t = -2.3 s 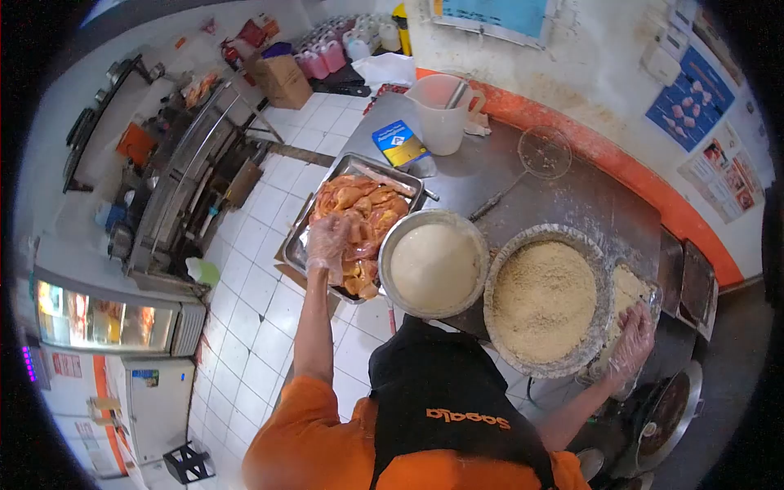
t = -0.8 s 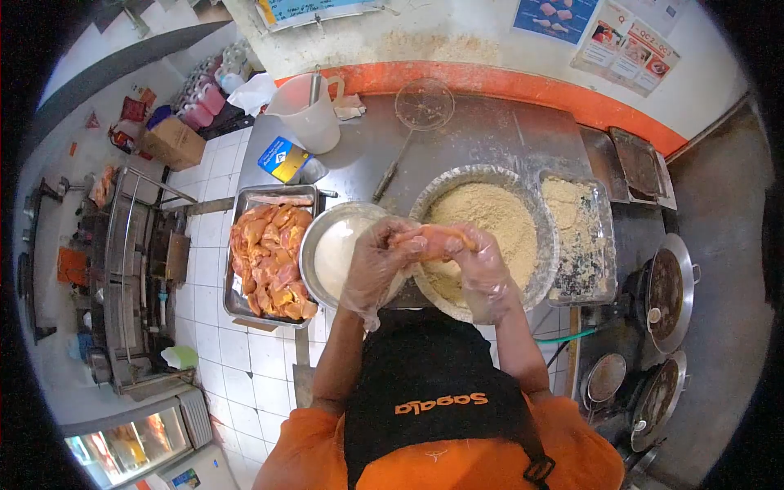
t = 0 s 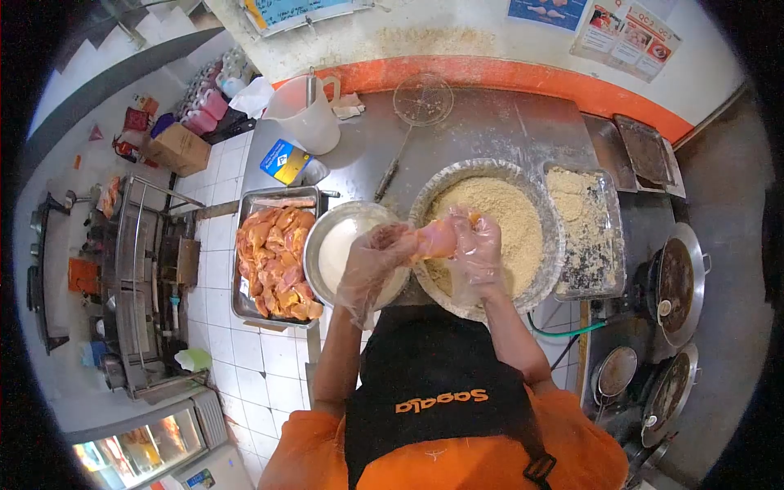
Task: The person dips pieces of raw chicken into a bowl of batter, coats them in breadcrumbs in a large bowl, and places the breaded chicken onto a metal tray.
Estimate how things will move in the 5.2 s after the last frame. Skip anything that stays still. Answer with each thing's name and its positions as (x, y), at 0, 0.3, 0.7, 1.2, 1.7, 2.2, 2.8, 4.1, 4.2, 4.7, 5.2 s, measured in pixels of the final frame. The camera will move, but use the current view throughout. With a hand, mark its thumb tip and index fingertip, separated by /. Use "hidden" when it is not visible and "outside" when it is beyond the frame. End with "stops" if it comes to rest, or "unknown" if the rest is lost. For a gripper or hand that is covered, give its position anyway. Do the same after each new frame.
raw chicken fillet: (435, 240) (417, 242) (360, 255) (346, 262) (333, 253) (351, 256) (477, 227) (471, 234) (467, 230) (473, 226) (480, 245)
left hand: (414, 239)/(410, 230) (392, 241)/(388, 233) (367, 262)/(361, 261) (343, 252)/(332, 254) (315, 250)/(303, 252) (341, 246)/(324, 249) (449, 233)/(442, 228) (446, 246)/(443, 218) (442, 231)/(437, 202) (442, 232)/(446, 204) (457, 241)/(472, 219)
right hand: (452, 216)/(448, 218) (443, 225)/(440, 210) (486, 222)/(480, 219) (451, 259)/(461, 197) (466, 255)/(466, 233) (456, 257)/(449, 218) (498, 258)/(510, 247) (481, 230)/(496, 220) (467, 228)/(485, 216) (480, 240)/(504, 213) (476, 265)/(490, 261)

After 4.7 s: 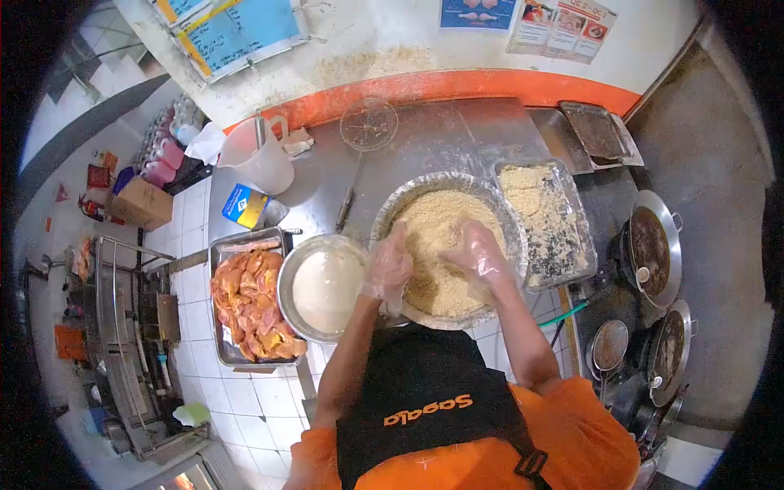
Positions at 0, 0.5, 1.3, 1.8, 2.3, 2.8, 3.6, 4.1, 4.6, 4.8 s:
raw chicken fillet: (434, 240) (444, 256) (436, 251) (479, 217) (539, 211) stops
raw chicken fillet: hidden hidden hidden hidden hidden hidden (257, 315) (334, 274) (361, 272) (358, 272)
left hand: (404, 251)/(404, 224) (422, 257)/(432, 233) (383, 290)/(390, 243) (309, 316)/(291, 286) (264, 324)/(245, 301) (234, 330)/(220, 316) (259, 311)/(257, 307) (318, 277)/(324, 275) (347, 274)/(350, 269) (338, 276)/(342, 270)
right hand: (442, 253)/(461, 222) (444, 276)/(457, 269) (444, 237)/(461, 224) (499, 202)/(507, 201) (552, 204)/(555, 203) (554, 214)/(553, 214) (542, 204)/(545, 199) (371, 264)/(365, 256) (372, 262)/(365, 255) (377, 261)/(367, 255)

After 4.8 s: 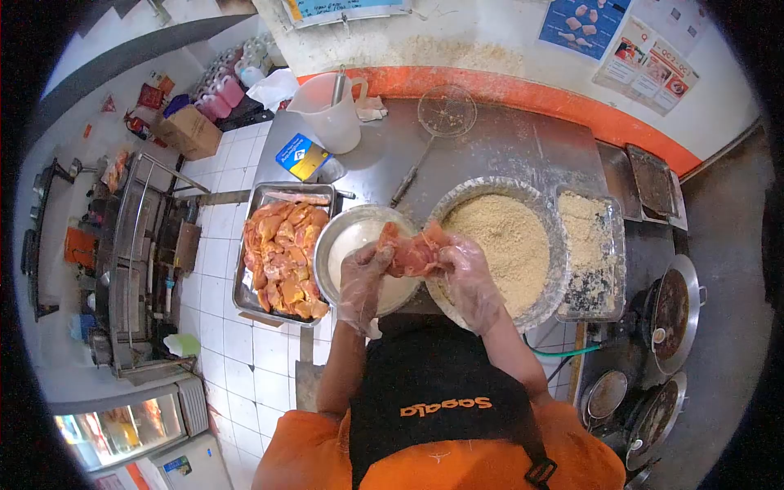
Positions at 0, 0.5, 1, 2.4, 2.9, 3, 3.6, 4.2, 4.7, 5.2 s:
raw chicken fillet: (413, 251) (382, 254) (375, 270) (380, 254) (509, 247) (511, 246) (508, 253) (490, 248) (492, 242) (501, 257)
left hand: (392, 250)/(396, 245) (370, 254)/(370, 249) (366, 260)/(363, 268) (382, 243)/(371, 253) (468, 241)/(451, 245) (478, 244)/(465, 243) (471, 254)/(482, 230) (454, 242)/(451, 220) (441, 240)/(449, 215) (462, 259)/(478, 235)
right hand: (436, 246)/(427, 237) (437, 246)/(429, 238) (501, 233)/(494, 228) (470, 276)/(475, 234) (513, 274)/(527, 260) (500, 275)/(513, 267) (493, 264)/(501, 254) (480, 248)/(489, 242) (488, 281)/(507, 261) (481, 270)/(489, 271)

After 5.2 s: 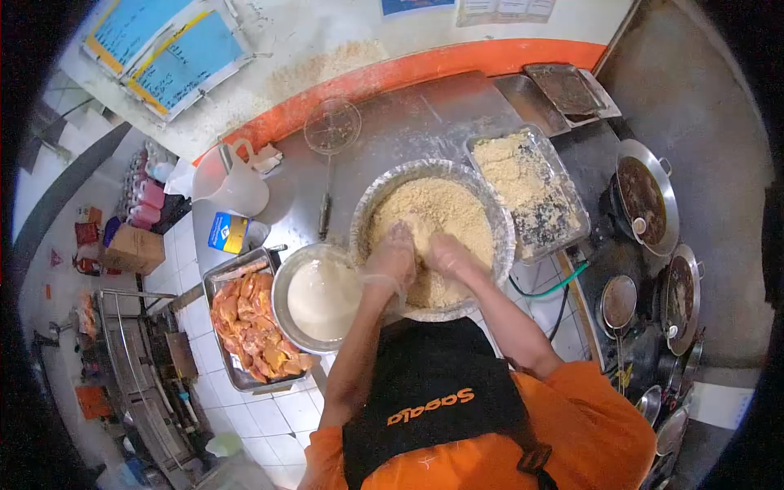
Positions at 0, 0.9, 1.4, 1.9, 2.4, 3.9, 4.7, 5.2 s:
raw chicken fillet: (423, 245) (438, 242) (526, 191) (527, 215) stops
raw chicken fillet: hidden hidden hidden hidden hidden (334, 278) (360, 283) (356, 279)
left hand: (401, 257)/(406, 228) (374, 280)/(363, 236) (325, 301)/(300, 264) (311, 327)/(286, 297) (229, 364)/(226, 353) (329, 276)/(329, 264) (315, 257)/(339, 269) (326, 281)/(330, 274)
right hand: (426, 257)/(436, 254) (421, 217)/(426, 215) (540, 182)/(539, 175) (528, 209)/(539, 207) (555, 197)/(556, 190) (342, 286)/(335, 265) (358, 256)/(369, 265) (362, 252)/(362, 249)

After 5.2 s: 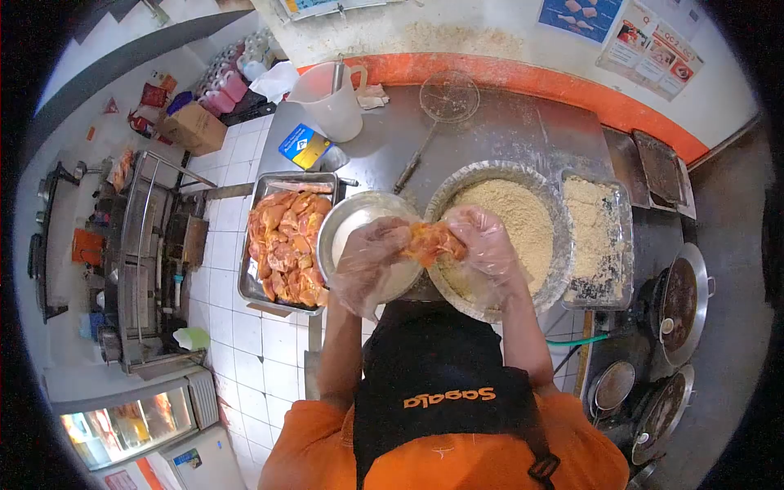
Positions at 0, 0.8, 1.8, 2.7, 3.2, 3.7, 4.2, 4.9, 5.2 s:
raw chicken fillet: (431, 241) (369, 243) (354, 252) (353, 243) (446, 223) (475, 238) (485, 248) (486, 240) (488, 217)
left hand: (405, 229)/(409, 225) (375, 261)/(374, 256) (348, 243)/(337, 228) (348, 234)/(336, 219) (453, 204)/(447, 191) (467, 224)/(464, 214) (467, 239)/(476, 213) (476, 243)/(476, 224) (461, 221)/(462, 185)
right hand: (449, 219)/(448, 217) (511, 230)/(508, 220) (462, 264)/(463, 207) (473, 257)/(470, 238) (503, 278)/(514, 263) (496, 265)/(507, 259) (495, 250)/(501, 241) (488, 230)/(498, 228) (510, 228)/(519, 215)

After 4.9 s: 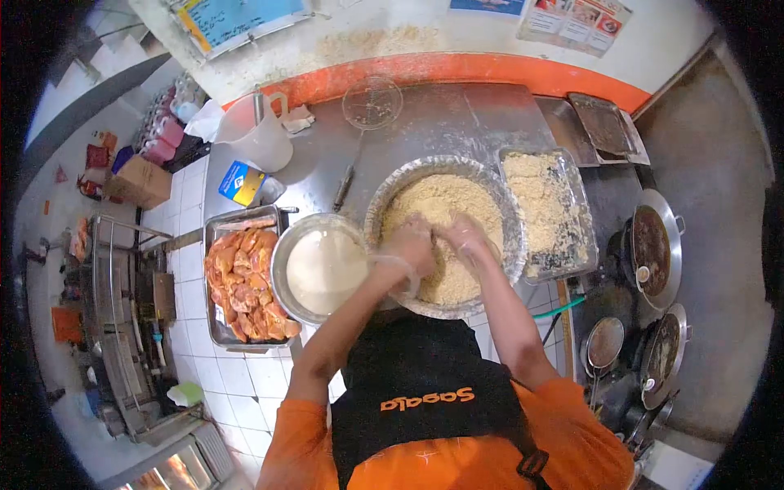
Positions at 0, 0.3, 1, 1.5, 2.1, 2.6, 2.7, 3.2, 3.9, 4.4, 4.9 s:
raw chicken fillet: (435, 236) (428, 215) (431, 248) (431, 248) (437, 226) (558, 214) (567, 230) (551, 252) (530, 246) stops
raw chicken fillet: hidden hidden hidden hidden hidden hidden hidden hidden (251, 323) (223, 324) (337, 268)
left hand: (423, 243)/(420, 224) (402, 226)/(395, 190) (411, 250)/(412, 222) (414, 271)/(416, 253) (330, 276)/(330, 231) (240, 310)/(229, 289) (234, 315)/(222, 294) (226, 319)/(217, 298) (262, 330)/(248, 317) (219, 324)/(216, 325) (324, 279)/(312, 255)
right hand: (434, 227)/(444, 222) (450, 223)/(458, 207) (436, 271)/(448, 263) (433, 242)/(434, 217) (436, 215)/(448, 205) (566, 224)/(566, 218) (575, 237)/(573, 235) (565, 254)/(569, 253) (568, 231)/(571, 223) (561, 222)/(561, 212) (351, 265)/(345, 257)

